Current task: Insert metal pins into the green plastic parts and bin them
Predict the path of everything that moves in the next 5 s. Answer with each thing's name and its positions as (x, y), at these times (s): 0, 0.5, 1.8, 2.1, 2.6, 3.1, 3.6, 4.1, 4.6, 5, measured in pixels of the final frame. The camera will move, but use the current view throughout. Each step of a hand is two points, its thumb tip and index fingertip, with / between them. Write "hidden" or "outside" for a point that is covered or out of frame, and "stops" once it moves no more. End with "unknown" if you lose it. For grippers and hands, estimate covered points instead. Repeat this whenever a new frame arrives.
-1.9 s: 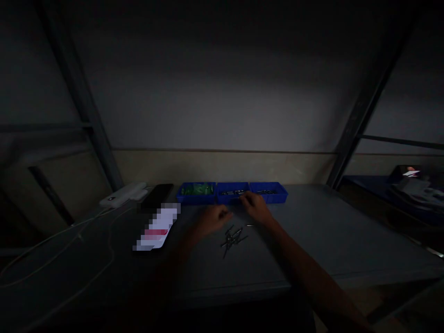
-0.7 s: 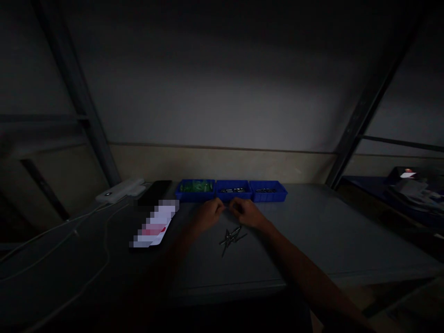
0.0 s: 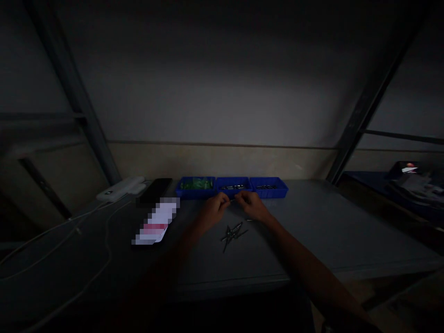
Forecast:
metal pin: hidden hidden hidden hidden hidden (228, 227) (227, 209) (232, 199) (233, 199) (264, 187)
left hand: (228, 203)/(228, 203) (225, 200)/(228, 205) (230, 198)/(229, 207) (231, 196)/(228, 205) (232, 220)/(228, 221) (224, 230)/(227, 230) (225, 210)/(225, 214) (226, 198)/(227, 205) (228, 198)/(228, 206) (234, 233)/(233, 230)
right hand: (234, 196)/(238, 204) (236, 202)/(234, 202) (238, 204)/(235, 204) (237, 199)/(237, 203) (258, 185)/(257, 191) (270, 186)/(273, 185) (245, 191)/(246, 193) (236, 200)/(234, 203) (236, 200)/(238, 205) (267, 180)/(266, 191)

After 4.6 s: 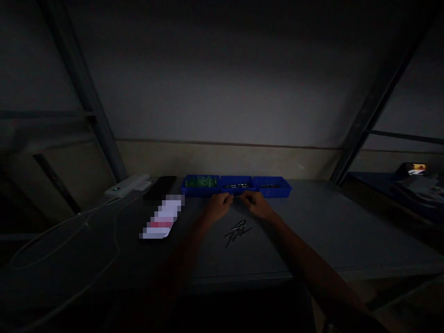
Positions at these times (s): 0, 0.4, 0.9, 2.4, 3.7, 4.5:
metal pin: (237, 197) (268, 186) hidden hidden hidden hidden
left hand: (232, 196)/(232, 204) (238, 231)/(237, 227) (234, 206)/(237, 207) (226, 216)/(234, 215) (229, 198)/(229, 205) (225, 228)/(226, 224)
right hand: (240, 198)/(242, 204) (271, 179)/(269, 190) (244, 193)/(246, 199) (276, 177)/(279, 181) (236, 200)/(236, 200) (257, 185)/(260, 191)

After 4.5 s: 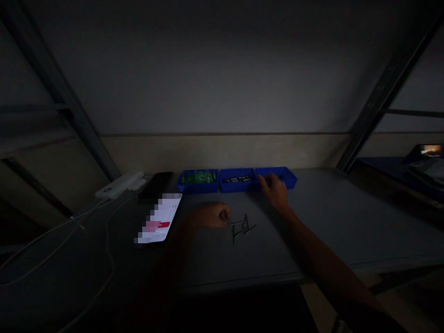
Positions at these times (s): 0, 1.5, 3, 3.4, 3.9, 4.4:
metal pin: (235, 223) (237, 193) hidden hidden hidden hidden
metal pin: hidden hidden hidden hidden (245, 215) (233, 193)
left hand: (226, 226)/(228, 221) (232, 195)/(232, 202) (230, 193)/(232, 199) (235, 201)/(241, 197) (238, 212)/(240, 214) (227, 191)/(228, 198)
right hand: (259, 178)/(262, 183) (237, 194)/(240, 199) (238, 196)/(238, 194) (256, 177)/(256, 183) (270, 173)/(269, 184) (240, 197)/(238, 197)

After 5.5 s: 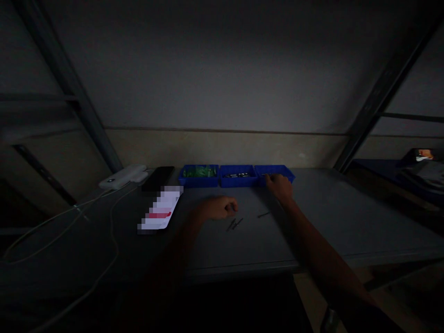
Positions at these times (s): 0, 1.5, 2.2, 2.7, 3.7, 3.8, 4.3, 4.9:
metal pin: hidden (235, 222) (235, 222) (232, 221) (235, 188) (234, 188) hidden hidden
metal pin: (263, 216) (263, 216) (263, 216) (263, 216) (263, 216) (263, 216) (261, 215) (238, 189)
left hand: (231, 214)/(236, 212) (226, 190)/(226, 197) (229, 186)/(228, 195) (232, 220)/(238, 220) (230, 187)/(232, 190) (230, 186)/(232, 191) (261, 217)/(256, 212) (234, 186)/(234, 194)
right hand: (266, 174)/(268, 182) (236, 197)/(235, 197) (238, 190)/(238, 195) (268, 170)/(274, 173) (238, 189)/(238, 194) (238, 190)/(237, 192) (268, 168)/(272, 179) (240, 193)/(239, 193)

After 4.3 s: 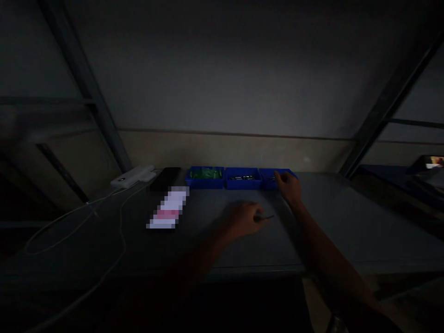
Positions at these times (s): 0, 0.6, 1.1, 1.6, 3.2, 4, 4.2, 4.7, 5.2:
blue bin of assembled pins: (278, 178) (278, 178) (278, 178) (278, 178) (294, 179) (288, 177) (287, 177) (284, 177) (278, 177)
metal pin: (266, 217) (243, 191) (242, 191) (244, 188) hidden hidden hidden hidden hidden
left hand: (266, 220)/(261, 214) (239, 188)/(239, 196) (236, 186)/(236, 196) (238, 189)/(240, 193) (255, 188)/(250, 184) (244, 191)/(241, 186) (242, 190)/(240, 185) (242, 191)/(242, 187) (231, 188)/(235, 184)
right hand: (273, 171)/(277, 182) (245, 195)/(244, 195) (246, 194)/(244, 194) (248, 190)/(245, 189) (305, 183)/(304, 185) (301, 174)/(299, 177) (300, 174)/(300, 176) (297, 173)/(298, 174) (290, 173)/(291, 172)

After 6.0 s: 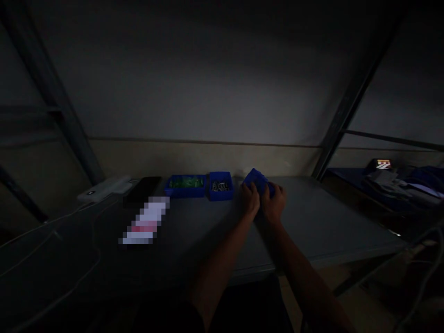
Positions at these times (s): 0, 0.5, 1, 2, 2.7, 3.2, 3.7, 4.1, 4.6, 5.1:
blue bin of assembled pins: (257, 183) (254, 182) (257, 184) (279, 187) (285, 189) (285, 189) (285, 189) (283, 186) (285, 183) (286, 183)
handful of metal pins: hidden hidden hidden (245, 189) (252, 189) (257, 190) (259, 198) (260, 206) (259, 208) (265, 213)
right hand: (268, 186)/(268, 183) (249, 191)/(252, 185) (260, 187)/(262, 184) (290, 186)/(292, 186) (298, 188)/(300, 189) (298, 188)/(300, 189) (298, 188)/(300, 189) (295, 184)/(296, 184) stops

